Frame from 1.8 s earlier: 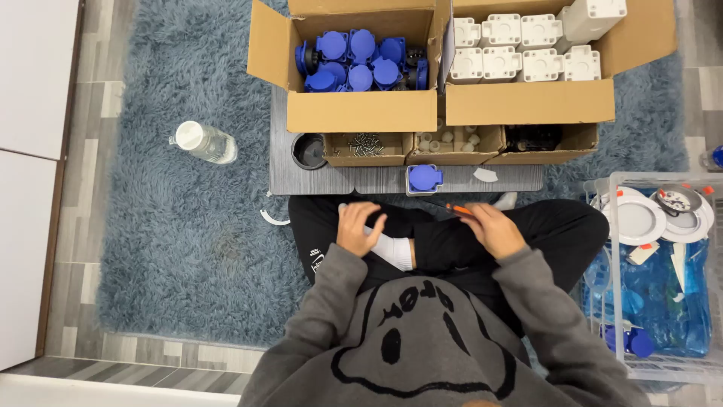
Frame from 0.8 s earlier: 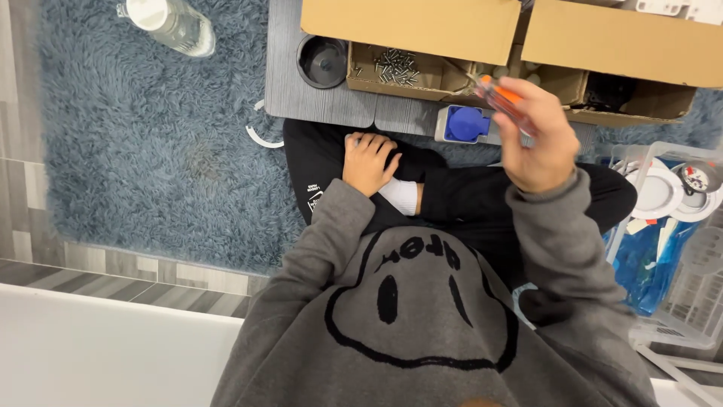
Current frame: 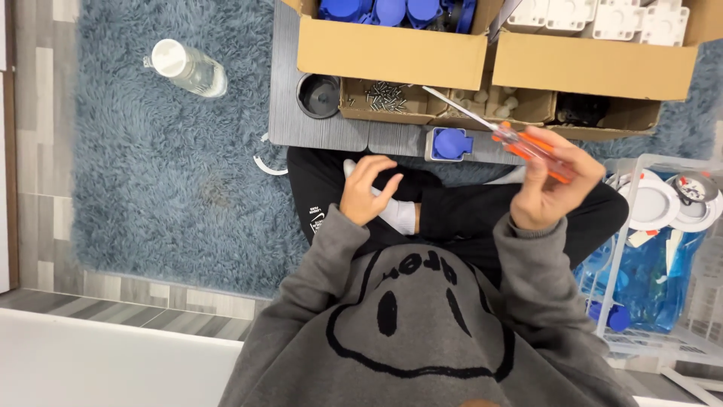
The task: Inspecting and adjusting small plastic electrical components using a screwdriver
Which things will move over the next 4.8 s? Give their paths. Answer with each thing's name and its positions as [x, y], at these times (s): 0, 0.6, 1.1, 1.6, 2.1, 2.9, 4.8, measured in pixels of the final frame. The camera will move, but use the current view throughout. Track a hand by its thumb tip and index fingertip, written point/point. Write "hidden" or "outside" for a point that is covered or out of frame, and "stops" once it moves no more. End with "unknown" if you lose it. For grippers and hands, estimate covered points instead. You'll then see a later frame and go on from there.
orange-handled screwdriver: [511, 137] [524, 165] [524, 169] [526, 170] [533, 172] [598, 130] hidden
small metal screw: hidden [405, 121] [410, 131] [401, 132] [405, 136] [486, 162] hidden
left hand: [399, 175]/[394, 165] [410, 130]/[406, 109] [403, 131]/[409, 124] [399, 137]/[402, 129] [403, 140]/[409, 134] [462, 159]/[456, 133] [459, 166]/[449, 143]
right hand: [540, 160]/[560, 152] [572, 180]/[581, 176] [571, 183]/[580, 177] [577, 184]/[583, 180] [561, 184]/[595, 178] [624, 120]/[709, 80] unknown

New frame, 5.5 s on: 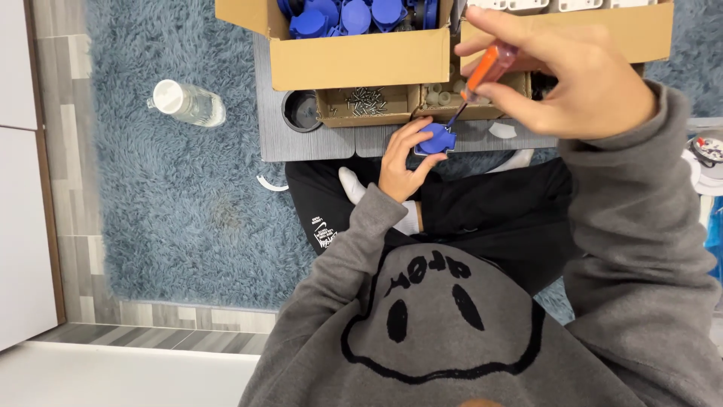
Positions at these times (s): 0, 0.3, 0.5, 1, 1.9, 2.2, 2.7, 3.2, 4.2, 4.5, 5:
orange-handled screwdriver: [483, 74] [485, 69] [486, 72] [480, 84] [481, 90] [479, 88] [488, 89] [481, 95] [480, 96] [479, 97] [475, 100]
right hand: [481, 90]/[470, 20] [451, 69]/[469, 24] [433, 79]/[477, 12] [474, 106]/[458, 36] [478, 113]/[461, 54] [443, 86]/[471, 48] [493, 102]/[471, 40] [437, 108]/[469, 41] [475, 106]/[458, 44] [478, 112]/[464, 59] [473, 113]/[471, 62]

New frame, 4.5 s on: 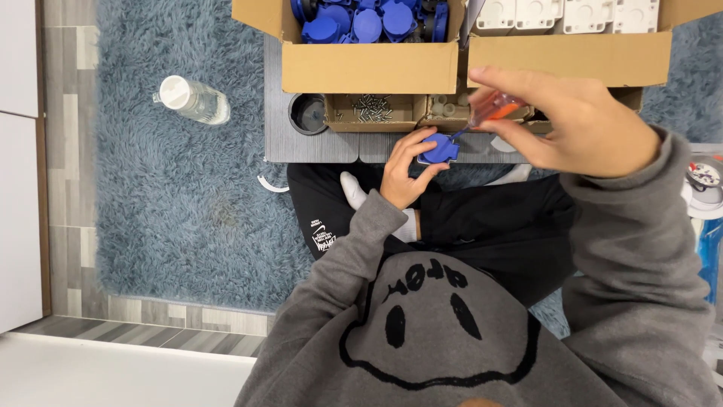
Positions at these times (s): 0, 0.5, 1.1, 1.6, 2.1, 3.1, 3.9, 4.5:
orange-handled screwdriver: [488, 111] [484, 114] [482, 111] [480, 107] [437, 110] [517, 167] [522, 176] [523, 178]
small metal screw: hidden hidden hidden hidden hidden [399, 154] [401, 163] [405, 169]
left hand: [447, 165]/[434, 144] [447, 166]/[434, 145] [448, 166]/[433, 145] [448, 167]/[434, 146] [447, 167]/[435, 146] [398, 162]/[397, 144] [401, 166]/[406, 158] [404, 172]/[410, 167]
right hand: [486, 125]/[476, 74] [481, 126]/[483, 78] [468, 119]/[502, 75] [499, 110]/[549, 84] [443, 117]/[458, 101] [554, 172]/[587, 164] [560, 182]/[594, 172] [560, 186]/[598, 172]

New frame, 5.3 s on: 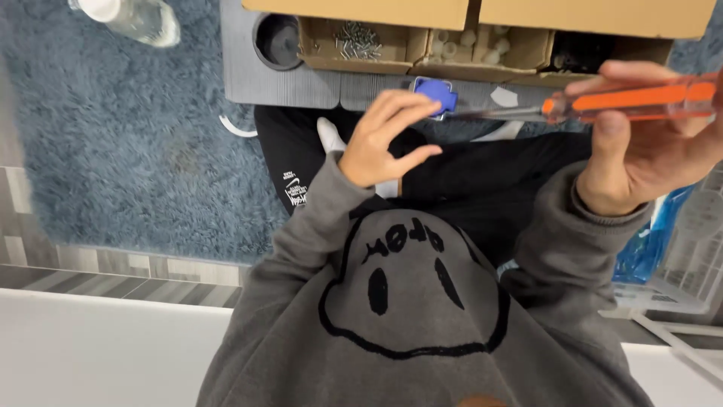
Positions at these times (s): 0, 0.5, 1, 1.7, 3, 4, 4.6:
orange-handled screwdriver: [576, 106] [540, 93] [523, 108] [516, 113] [515, 104] [508, 93] [519, 92]
left hand: [441, 149]/[436, 108] [447, 121]/[446, 99] stops
right hand: [615, 114]/[721, 87] [558, 101]/[641, 51] [534, 120]/[594, 74] [528, 126]/[582, 80] [483, 95]/[554, 56] [474, 76]/[538, 49] [480, 80]/[558, 34]

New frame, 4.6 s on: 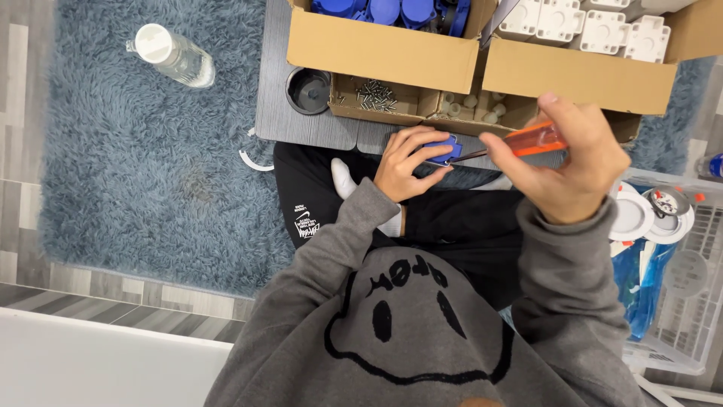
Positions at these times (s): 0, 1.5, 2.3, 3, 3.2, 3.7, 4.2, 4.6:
orange-handled screwdriver: [517, 142] [509, 151] [513, 155] [513, 157] [509, 156] [501, 155] [500, 149] [507, 145]
right hand: [484, 131]/[548, 100] [499, 159]/[530, 106] [517, 164]/[525, 108] [514, 170]/[516, 122] [505, 170]/[518, 119] [493, 167]/[508, 125] [484, 154]/[517, 117] [485, 155]/[529, 112]

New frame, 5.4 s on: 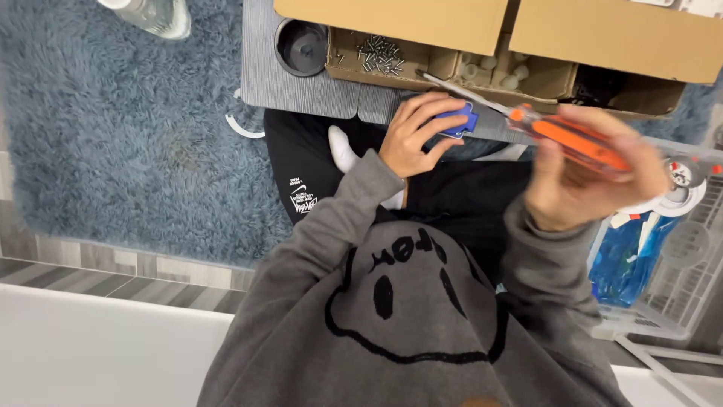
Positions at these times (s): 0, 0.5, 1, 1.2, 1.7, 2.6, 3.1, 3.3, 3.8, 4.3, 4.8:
orange-handled screwdriver: [537, 123] [478, 85] [544, 120] [563, 137] [543, 172] [541, 176] [451, 171] [434, 167] [420, 123] [428, 116] [429, 108]
small metal screw: hidden hidden hidden [434, 74] [414, 122] [427, 161] hidden hidden hidden hidden hidden
left hand: [464, 137]/[465, 119] [461, 137]/[465, 116] [464, 148]/[460, 114] [434, 134]/[426, 106] [414, 130]/[420, 114] [426, 164]/[431, 157] [442, 186]/[455, 155] [436, 179]/[445, 137] [430, 135]/[412, 92] [434, 126]/[424, 82] [434, 121]/[427, 73]
right hand: [552, 134]/[622, 141] [480, 95]/[517, 86] [561, 132]/[609, 142] [589, 153]/[633, 164] [571, 182]/[608, 188] [562, 181]/[612, 171] [431, 177]/[461, 141] [457, 171]/[475, 129] [442, 137]/[466, 116] stops

